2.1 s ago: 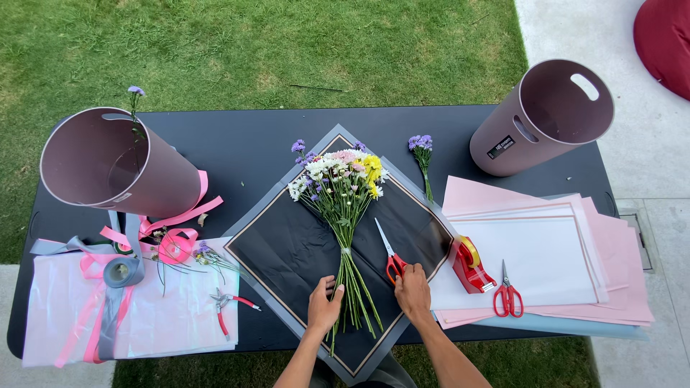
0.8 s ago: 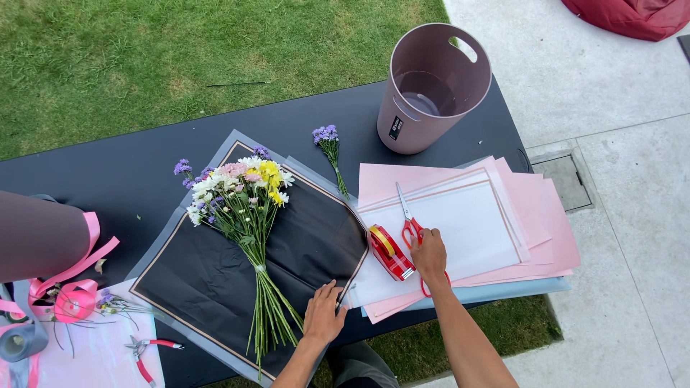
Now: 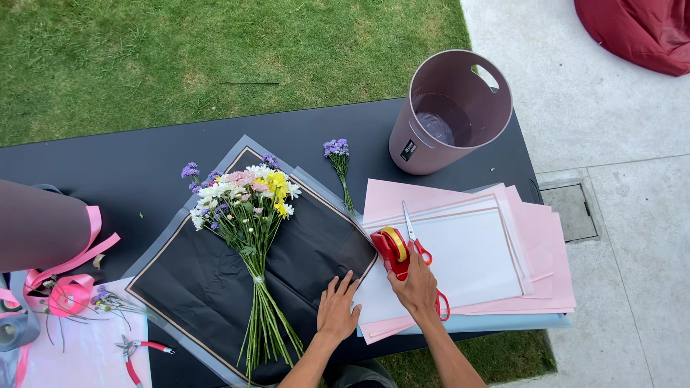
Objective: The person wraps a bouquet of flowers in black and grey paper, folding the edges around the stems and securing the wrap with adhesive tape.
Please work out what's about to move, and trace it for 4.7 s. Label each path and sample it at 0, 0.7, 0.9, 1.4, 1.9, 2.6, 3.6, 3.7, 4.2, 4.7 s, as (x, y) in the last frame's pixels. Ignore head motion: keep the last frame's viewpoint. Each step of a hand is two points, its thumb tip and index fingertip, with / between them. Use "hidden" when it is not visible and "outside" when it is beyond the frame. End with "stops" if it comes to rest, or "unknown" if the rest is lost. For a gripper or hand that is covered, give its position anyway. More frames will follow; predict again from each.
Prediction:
red tape dispenser: (392, 253) (389, 207) stops
bouquet of mixed flowers: (249, 232) (249, 232) (249, 232) (253, 227) (257, 225) (253, 207) (244, 207) (247, 207) (256, 206) (260, 211)
left hand: (356, 305)/(356, 285) (289, 299)/(294, 299) (255, 296)/(249, 289) (258, 270)/(249, 260) (256, 272)/(252, 261) (260, 257)/(253, 241) (253, 285)/(244, 261) (242, 289)/(242, 266) (243, 297)/(239, 274) (244, 297)/(239, 276)
right hand: (390, 272)/(405, 252) (384, 228)/(404, 206) (334, 241)/(345, 222) (263, 268)/(275, 259) (259, 274)/(271, 260) (262, 254)/(267, 241) (250, 257)/(256, 244) (252, 257)/(258, 244) (258, 257)/(264, 244) (261, 258)/(268, 246)

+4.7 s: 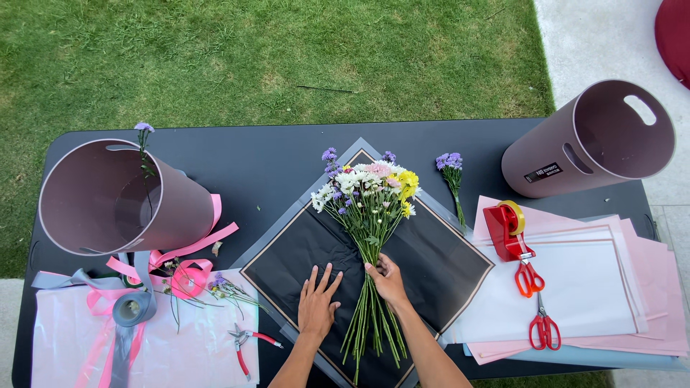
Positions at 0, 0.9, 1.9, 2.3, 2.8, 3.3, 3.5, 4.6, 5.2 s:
black wrapping paper with grey border: (364, 264) (364, 265) (374, 269) (380, 272) (376, 267) (372, 261) stops
left hand: (339, 300)/(335, 278) (282, 276)/(245, 267) (286, 273)/(282, 271) (323, 271)/(321, 267) (277, 284)/(270, 272) (294, 273)/(291, 271) (284, 274)/(275, 272) (306, 269)/(314, 255) (312, 271)/(289, 267)
right hand: (366, 263)/(371, 252) (460, 280)/(483, 283) (476, 279)/(480, 279) (460, 269)/(458, 269) (480, 284)/(485, 276) (462, 271)/(465, 272) (464, 275)/(482, 276) (433, 274)/(436, 266) (435, 268)/(457, 265)

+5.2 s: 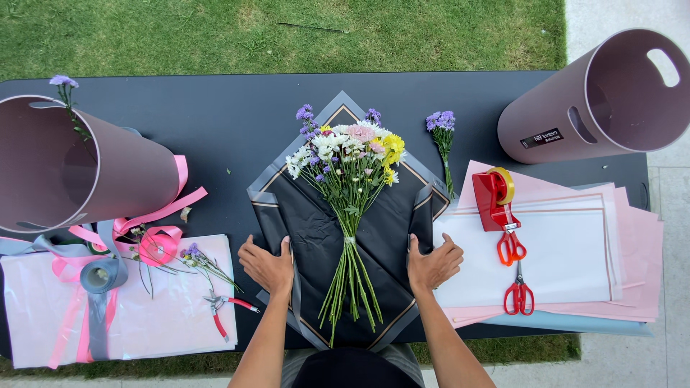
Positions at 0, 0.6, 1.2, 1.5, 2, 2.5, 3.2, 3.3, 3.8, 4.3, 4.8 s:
left hand: (286, 241)/(260, 237) (313, 238)/(299, 236) (321, 241)/(317, 245) (325, 241)/(326, 247) (351, 243)/(346, 248) (356, 248)/(350, 247) (350, 253)/(347, 248) (347, 253)/(344, 249) (351, 254)/(350, 253) (346, 262)/(356, 257) (359, 250)/(343, 246)
right hand: (413, 239)/(436, 237) (384, 238)/(398, 237) (382, 243)/(385, 245) (377, 242)/(378, 247) (364, 243)/(366, 249) (361, 251)/(359, 246) (356, 255)/(354, 248) (354, 253)/(352, 247) (361, 252)/(355, 244) (352, 250)/(355, 246) (368, 245)/(364, 243)

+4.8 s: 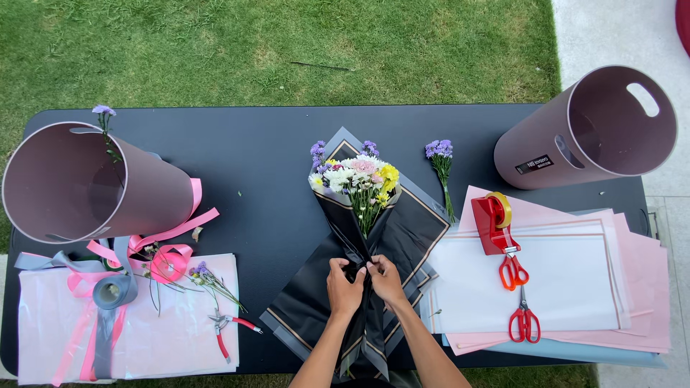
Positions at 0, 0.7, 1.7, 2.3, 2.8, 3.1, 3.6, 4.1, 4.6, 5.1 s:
black wrapping paper with grey border: (359, 252) (360, 252) (357, 255) (351, 256) (342, 258) (345, 256) (351, 257) (348, 259) stops
left hand: (363, 270)/(348, 266) (362, 264)/(348, 265) (353, 268)/(340, 260) (343, 265)/(342, 276) (340, 270)/(338, 284) (347, 271)/(347, 285) (353, 269)/(346, 272) (341, 273)/(323, 266) (301, 280)/(274, 262) (282, 275)/(258, 264)
right hand: (372, 265)/(368, 264) (371, 272)/(368, 266) (374, 266)/(379, 261) (356, 268)/(359, 262) (350, 265)/(347, 267) (350, 268)/(351, 267) (355, 268)/(360, 265) (350, 266)/(361, 265) (404, 271)/(426, 266) (421, 283)/(439, 274)

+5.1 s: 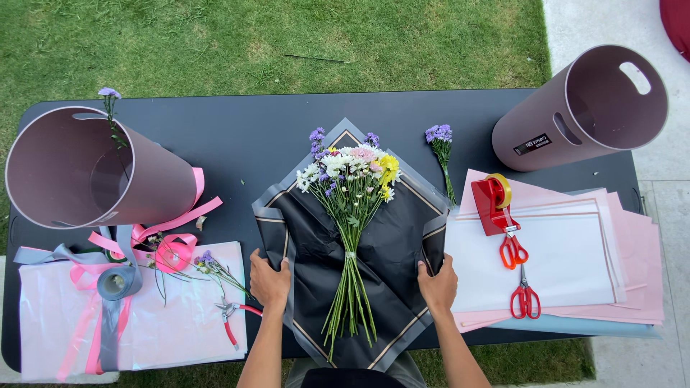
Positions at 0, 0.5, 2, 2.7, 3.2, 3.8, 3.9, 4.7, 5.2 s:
black wrapping paper with grey border: (351, 249) (351, 249) (349, 247) (350, 246) (345, 245) (346, 244) (346, 243) (338, 244) (337, 245)
left hand: (284, 262)/(259, 252) (272, 254)/(254, 237) (255, 246)/(261, 242) (276, 246)/(270, 239) (457, 249)/(439, 240) (456, 245)/(450, 242) (450, 245)/(438, 242) (432, 248)/(422, 244) (421, 248)/(408, 241)
right hand: (422, 265)/(438, 256) (435, 251)/(448, 246) (442, 253)/(445, 246) (437, 250)/(453, 249) (451, 255)/(454, 250) (467, 252)/(474, 248) (465, 255)/(469, 250) (432, 264)/(436, 257) (417, 266)/(424, 261)

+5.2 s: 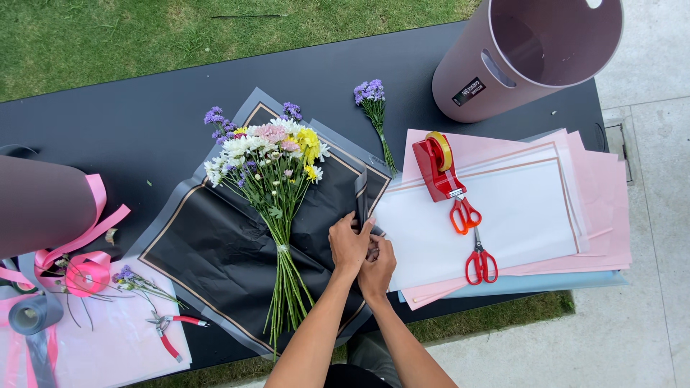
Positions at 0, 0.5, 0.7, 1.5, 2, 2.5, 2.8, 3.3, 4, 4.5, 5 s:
left hand: (368, 223)/(356, 217) (353, 228)/(344, 224) (345, 232)/(338, 224) (337, 224)/(338, 219) (344, 243)/(331, 229) (350, 236)/(337, 227) (344, 234)/(333, 227) (335, 240)/(332, 233) (335, 240)/(340, 240) (355, 262)/(340, 249) (320, 250)/(315, 240)
right hand: (360, 246)/(367, 239) (351, 257)/(357, 252) (340, 259)/(348, 250) (341, 273)/(357, 260) (342, 288)/(356, 262) (354, 307)/(362, 291) (348, 317)/(354, 311) (339, 294)/(345, 283) (345, 290)/(353, 277) (338, 296)/(347, 280) (321, 276)/(333, 247)

